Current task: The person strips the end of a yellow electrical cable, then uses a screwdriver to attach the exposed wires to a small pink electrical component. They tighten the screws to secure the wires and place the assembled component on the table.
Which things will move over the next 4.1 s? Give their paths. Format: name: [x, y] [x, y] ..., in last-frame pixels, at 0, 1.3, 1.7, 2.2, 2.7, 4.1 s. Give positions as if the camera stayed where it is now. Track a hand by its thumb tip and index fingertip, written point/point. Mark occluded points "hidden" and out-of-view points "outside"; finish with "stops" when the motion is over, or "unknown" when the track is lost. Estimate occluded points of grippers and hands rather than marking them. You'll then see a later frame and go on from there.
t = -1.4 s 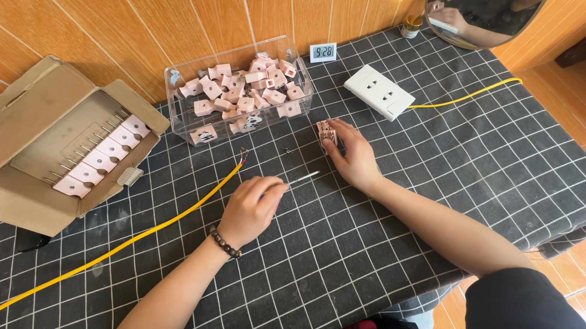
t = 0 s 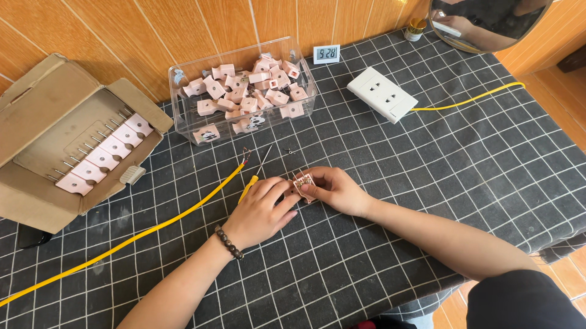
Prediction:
pink plug body with prongs: [305, 186] [309, 187] [310, 181] [303, 179] [300, 184] [324, 146]
pink plug cover: [292, 193] [289, 193] [288, 189] [288, 188] [292, 188] [321, 148]
left hand: [295, 210]/[298, 195] [300, 209]/[290, 181] [295, 201]/[292, 179] [292, 200]/[290, 183] [294, 200]/[294, 185] [288, 192]/[293, 184]
right hand: [301, 184]/[298, 188] [306, 184]/[292, 184] [307, 177]/[295, 181] [303, 172]/[293, 177] [305, 178]/[290, 182] [318, 148]/[315, 146]

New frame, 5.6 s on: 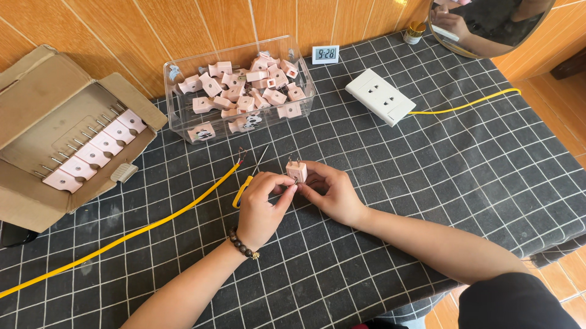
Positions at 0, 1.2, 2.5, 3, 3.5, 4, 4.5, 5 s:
pink plug body with prongs: [299, 171] [296, 175] [278, 169] [280, 171] [298, 184] [296, 184] [296, 183] [297, 177]
pink plug cover: [294, 173] [291, 177] [276, 170] [279, 172] [298, 187] [296, 186] [296, 185] [297, 179]
left hand: [294, 185]/[292, 184] [298, 186]/[286, 163] [278, 173]/[273, 161] [280, 174]/[276, 163] [299, 188]/[296, 174] [296, 187]/[295, 175] stops
right hand: [295, 187]/[294, 163] [298, 190]/[293, 164] [297, 188]/[292, 173] [294, 190]/[297, 187] [302, 174]/[300, 181] [300, 176]/[299, 184] [302, 176]/[298, 185] [296, 190]/[293, 178]

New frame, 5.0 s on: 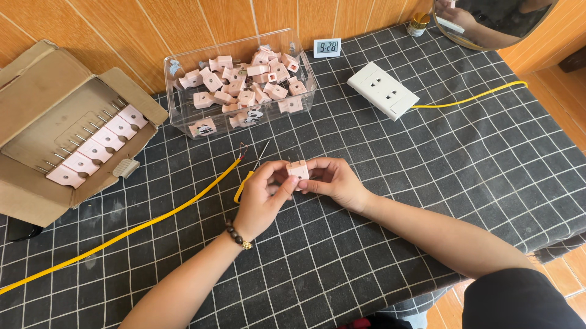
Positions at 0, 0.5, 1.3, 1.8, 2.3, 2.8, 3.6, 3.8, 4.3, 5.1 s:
yellow-handled screwdriver: [251, 173] [258, 172] [281, 166] [284, 169] [282, 167] [278, 166] [277, 171] [280, 173] [277, 170] [285, 173]
pink plug body with prongs: [299, 172] [322, 139] [318, 141] [316, 142] [316, 142] [314, 142] [310, 148] stops
pink plug cover: [299, 175] [321, 142] [317, 143] [316, 144] [316, 145] [314, 145] [307, 151] stops
left hand: [297, 178]/[294, 166] [258, 189]/[247, 180] [279, 178]/[282, 164] [283, 179]/[287, 171] [278, 175]/[282, 167] [273, 173]/[278, 166] [283, 181]/[286, 171] [283, 181]/[291, 174] [278, 179]/[287, 165] [288, 182]/[296, 172]
right hand: [298, 185]/[294, 174] [317, 148]/[317, 143] [314, 150]/[315, 143] [313, 151]/[314, 144] [313, 151]/[315, 145] [312, 151]/[313, 145] [307, 159]/[312, 150] stops

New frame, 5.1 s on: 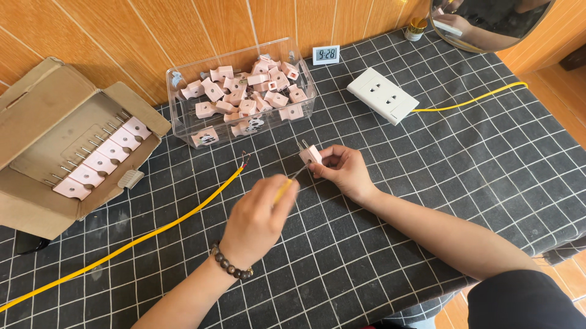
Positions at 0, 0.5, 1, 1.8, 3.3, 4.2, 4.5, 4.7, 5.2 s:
pink plug body with prongs: [311, 156] [312, 156] [312, 157] [312, 156] [336, 142] [333, 136] [317, 158] [302, 186] [108, 163]
left hand: [291, 192]/[298, 182] [282, 188]/[273, 165] [279, 188]/[283, 172] [289, 188]/[295, 169] [273, 175]/[301, 186] [286, 187]/[285, 176] [294, 189]/[288, 170] [297, 193]/[294, 182] [101, 157]/[94, 152]
right hand: [309, 167]/[314, 158] [309, 167]/[314, 158] [309, 167]/[313, 158] [310, 167]/[315, 158] [329, 152]/[342, 140] [330, 148]/[338, 136] [313, 173]/[318, 156] [303, 195]/[302, 178] [302, 194]/[298, 192]

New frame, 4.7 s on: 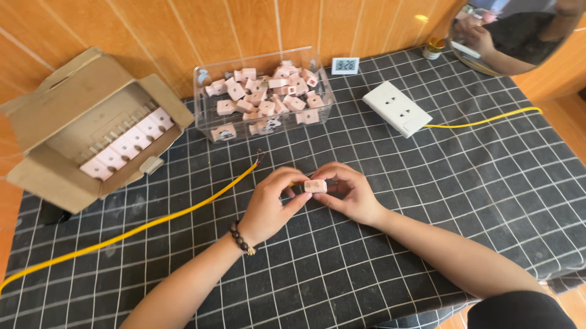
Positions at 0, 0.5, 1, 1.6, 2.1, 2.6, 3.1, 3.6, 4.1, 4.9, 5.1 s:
pink plug body with prongs: [315, 186] [140, 146] [147, 103] [142, 96] stops
pink two-pin plug: hidden hidden hidden hidden hidden hidden [323, 165] [315, 180] [325, 155] stops
left hand: [309, 193]/[307, 183] [134, 140]/[128, 135] [146, 106]/[140, 102] [144, 117]/[128, 92] [230, 105]/[229, 105] [230, 93]/[224, 94] [323, 174]/[316, 165] [311, 194]/[309, 178] [292, 196]/[292, 181] [286, 188]/[286, 176] [284, 187]/[288, 177]
right hand: [314, 196]/[315, 180] [313, 196]/[309, 193] [309, 201]/[308, 200] [308, 202]/[306, 201] [308, 201]/[307, 200] [310, 198]/[308, 195] [321, 175]/[312, 156] [324, 172]/[319, 166] [329, 164]/[320, 151] [338, 156]/[318, 151] [338, 158]/[318, 152]

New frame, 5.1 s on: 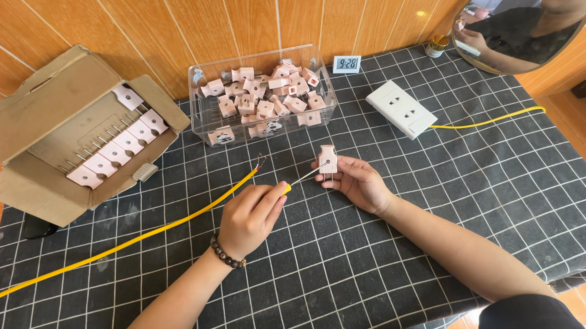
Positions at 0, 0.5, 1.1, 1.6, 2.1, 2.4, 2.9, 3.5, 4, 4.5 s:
pink two-pin plug: [328, 160] [327, 160] [327, 160] [330, 165] [331, 160] [331, 157] [330, 160] [326, 162] [336, 165] [338, 166]
right hand: [340, 161]/[317, 155] [339, 163]/[320, 155] [336, 166]/[323, 151] [334, 174]/[331, 155] [334, 171]/[332, 151] [342, 161]/[329, 150] [341, 161]/[325, 153] [333, 168]/[325, 153] [339, 178]/[340, 158] [339, 181]/[343, 158]

